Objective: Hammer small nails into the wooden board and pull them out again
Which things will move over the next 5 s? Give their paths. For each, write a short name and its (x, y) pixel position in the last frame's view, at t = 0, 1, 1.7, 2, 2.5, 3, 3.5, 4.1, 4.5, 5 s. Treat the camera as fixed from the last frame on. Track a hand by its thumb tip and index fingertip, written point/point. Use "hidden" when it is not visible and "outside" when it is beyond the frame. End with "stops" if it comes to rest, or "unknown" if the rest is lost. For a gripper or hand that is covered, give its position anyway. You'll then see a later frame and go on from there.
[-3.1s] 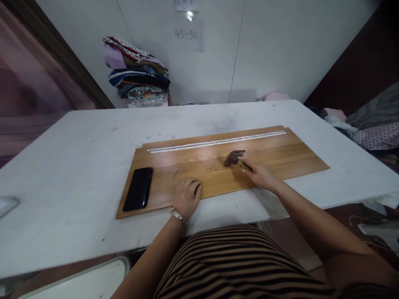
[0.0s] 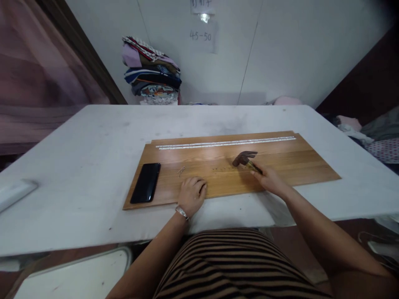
claw hammer with black grip: (251, 165) (250, 165) (248, 166) (248, 164) (235, 155) (219, 149) (226, 160) stops
left hand: (205, 185)/(207, 184) (204, 185)/(207, 184) (205, 185)/(207, 185) (207, 184)/(210, 185) (240, 139)/(239, 144) (225, 149)/(222, 156) (229, 162)/(225, 166) stops
right hand: (251, 171)/(245, 162) (251, 172)/(244, 162) (249, 172)/(242, 163) (248, 170)/(242, 163) (229, 154)/(225, 138) (270, 150)/(265, 144) (280, 155)/(278, 155) (281, 154)/(279, 155) (278, 153)/(279, 155) (276, 153)/(280, 153)

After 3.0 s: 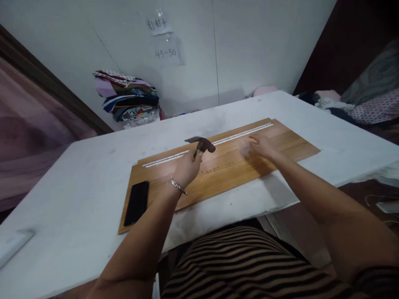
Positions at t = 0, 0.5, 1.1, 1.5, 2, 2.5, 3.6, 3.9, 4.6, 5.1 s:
claw hammer with black grip: (196, 154) (208, 162) stops
left hand: (201, 153)/(201, 159) (211, 164)/(209, 168) (212, 166)/(209, 168) stops
right hand: (249, 141)/(245, 137) (261, 143)/(262, 144) (262, 143)/(262, 144) (259, 143)/(263, 143) (257, 143)/(262, 142) (258, 143)/(262, 142) (263, 142)/(262, 143) stops

